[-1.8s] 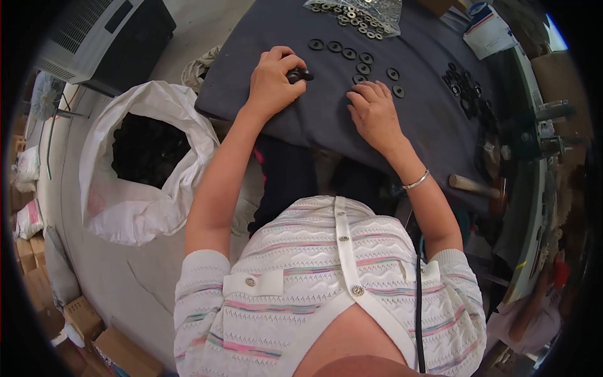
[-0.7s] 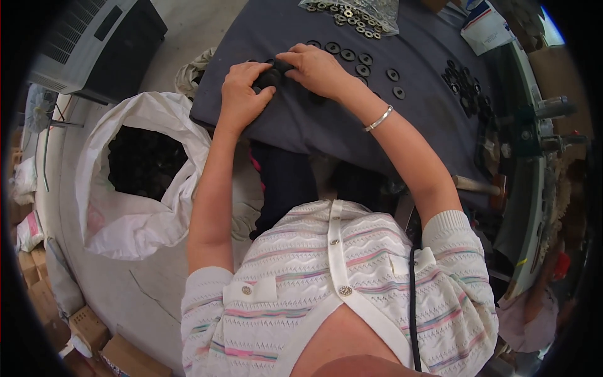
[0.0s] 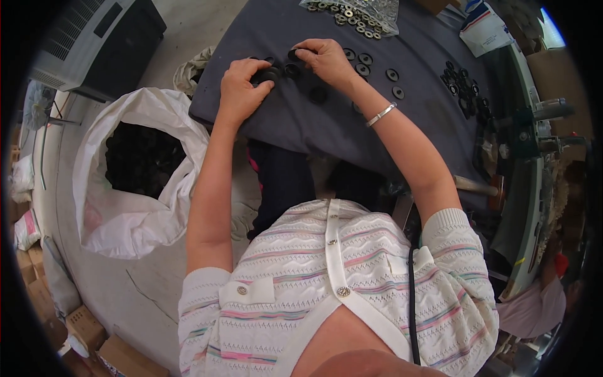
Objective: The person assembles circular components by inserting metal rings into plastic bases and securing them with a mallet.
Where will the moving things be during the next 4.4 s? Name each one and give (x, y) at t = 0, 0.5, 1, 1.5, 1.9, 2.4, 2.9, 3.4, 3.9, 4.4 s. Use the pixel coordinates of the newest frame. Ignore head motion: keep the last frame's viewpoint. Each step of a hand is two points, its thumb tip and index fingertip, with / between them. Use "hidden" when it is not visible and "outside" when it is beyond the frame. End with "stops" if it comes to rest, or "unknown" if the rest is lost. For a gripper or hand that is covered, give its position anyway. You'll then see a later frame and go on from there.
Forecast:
black plastic disc: (318, 95) (318, 95) (318, 95) (318, 95) (313, 91) (338, 91) (339, 86) (338, 83) (294, 94) (285, 98)
black plastic disc base: (295, 56) (309, 65) (322, 75) stops
black plastic disc: (293, 71) (293, 71) (311, 51) (334, 81) hidden hidden hidden hidden hidden hidden
right hand: (295, 57)/(293, 53) (304, 67)/(305, 55) (310, 59)/(312, 47) (332, 87)/(334, 74) (315, 98)/(319, 84) (338, 83)/(334, 87) (354, 81)/(352, 75) (332, 90)/(342, 82) (284, 102)/(290, 96) (279, 105)/(291, 96)

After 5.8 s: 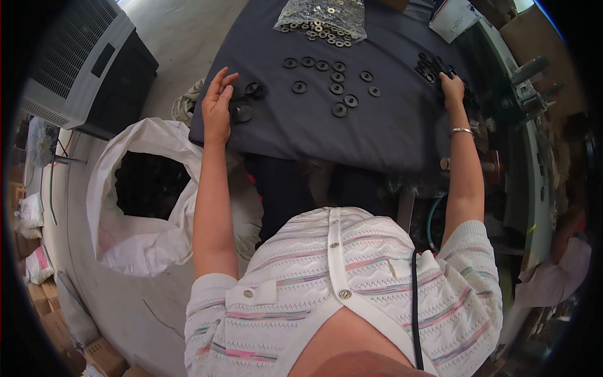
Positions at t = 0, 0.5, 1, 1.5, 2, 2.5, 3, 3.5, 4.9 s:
black plastic disc: (253, 90) (248, 92) (264, 79) (258, 90) stops
black plastic disc: hidden hidden hidden hidden hidden (256, 99) (301, 127) (308, 132) (347, 126)
black plastic disc: hidden hidden hidden hidden hidden hidden (242, 112) (242, 112) (295, 108)
left hand: (225, 88)/(224, 72) (216, 86)/(216, 74) (212, 91)/(215, 79) (210, 90)/(213, 80) (219, 96)/(222, 83) (246, 95)/(253, 85) (272, 125)/(271, 122) (225, 108)/(223, 101) (291, 100)/(291, 102)
right hand: (433, 70)/(440, 72) (249, 91)/(251, 81) (269, 84)/(264, 82) (309, 111)/(307, 114) (313, 110)/(310, 115) (299, 117)/(291, 97) (302, 124)/(303, 129) (300, 115)/(295, 114) (351, 102)/(337, 109)

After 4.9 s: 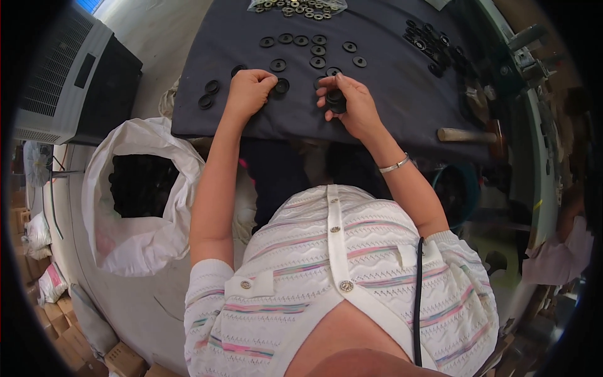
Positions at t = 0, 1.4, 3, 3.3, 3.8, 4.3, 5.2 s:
handful of black plastic discs: (209, 94) (209, 94) (211, 87) (215, 89) (199, 95) (211, 108) (417, 70)
black plastic disc: (335, 100) (254, 106) hidden hidden hidden hidden hidden
left hand: (274, 79)/(275, 80) (262, 111)/(257, 96) (213, 83)/(202, 78) (220, 88)/(204, 93) (191, 85)/(205, 87) (206, 97)/(208, 88) (419, 72)/(413, 39)
right hand: (338, 75)/(323, 83) (292, 54)/(294, 52) (272, 97)/(277, 84) (281, 95)/(283, 90) (241, 77)/(239, 73) (238, 77)/(237, 74) (438, 62)/(423, 54)

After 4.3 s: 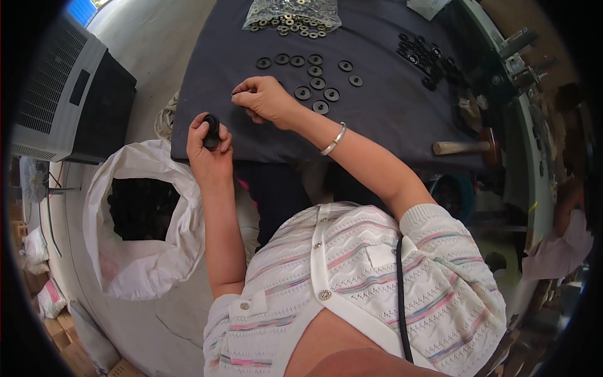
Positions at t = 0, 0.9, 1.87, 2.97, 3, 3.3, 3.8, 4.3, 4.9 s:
handful of black plastic discs: (211, 131) (416, 87) hidden hidden hidden hidden hidden hidden hidden
left hand: (206, 120)/(208, 111) (417, 91)/(411, 57) (219, 89)/(218, 82) (239, 35)/(245, 33) (241, 36)/(246, 34) (238, 43)/(243, 40) (244, 45)/(248, 43) stops
right hand: (237, 99)/(236, 95) (433, 77)/(419, 71) (341, 74)/(325, 69) (318, 40)/(318, 33) (317, 38)/(318, 32) (318, 34)/(317, 32) (321, 41)/(320, 37) (290, 58)/(284, 51) (292, 43)/(294, 38)

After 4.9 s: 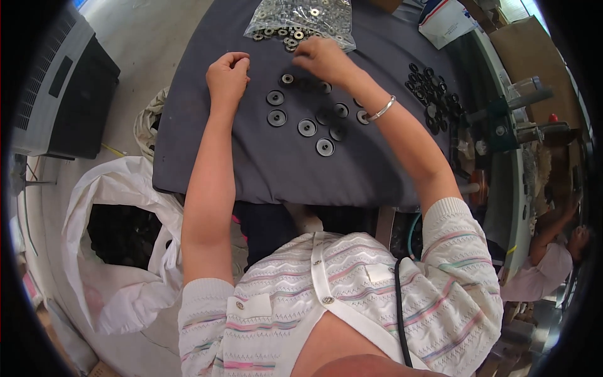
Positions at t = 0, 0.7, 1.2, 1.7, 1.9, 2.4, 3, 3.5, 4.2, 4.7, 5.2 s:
metal ring: hidden (318, 52) (307, 80) stops
metal ring: hidden hidden hidden hidden hidden (287, 47) (328, 81) (325, 83) (324, 81) (326, 79) (328, 78)
left hand: (246, 58)/(250, 56) (247, 55)/(252, 53) (249, 56)/(253, 53) (248, 57)/(252, 55) (251, 56)/(254, 54) (247, 48)/(255, 50) (233, 51)/(249, 54) (241, 52)/(252, 54) (241, 51)/(252, 53) (229, 49)/(259, 53) (230, 50)/(251, 53)
right hand: (299, 61)/(300, 54) (317, 58)/(315, 51) (310, 85)/(304, 77) (301, 55)/(297, 47) (298, 49)/(290, 39) (284, 56)/(283, 46) (330, 87)/(328, 76) (328, 90)/(327, 80) (323, 86)/(326, 78) (292, 73)/(299, 60) (317, 93)/(320, 74)

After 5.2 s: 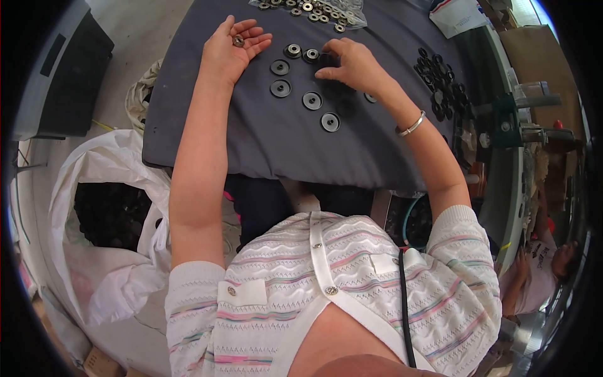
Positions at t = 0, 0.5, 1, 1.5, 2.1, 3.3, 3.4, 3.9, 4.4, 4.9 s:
metal ring: (238, 41) (237, 43) (244, 42) (254, 39) (280, 67) (268, 61) stops
metal ring: hidden hidden hidden hidden hidden (339, 27) (340, 32) (279, 88) stops
left hand: (230, 19)/(253, 24) (235, 21)/(253, 25) (228, 18)/(262, 24) (225, 11)/(263, 11) (227, 13)/(251, 16) (237, 18)/(249, 20) (238, 18)/(249, 20) stops
right hand: (321, 68)/(325, 49) (338, 50)/(335, 48) (291, 43)/(285, 30) (261, 42)/(257, 30) (284, 71)/(280, 63) (341, 32)/(337, 26) (340, 35)/(336, 27) (287, 91)/(278, 82) (285, 92)/(280, 81) (313, 57)/(313, 46)

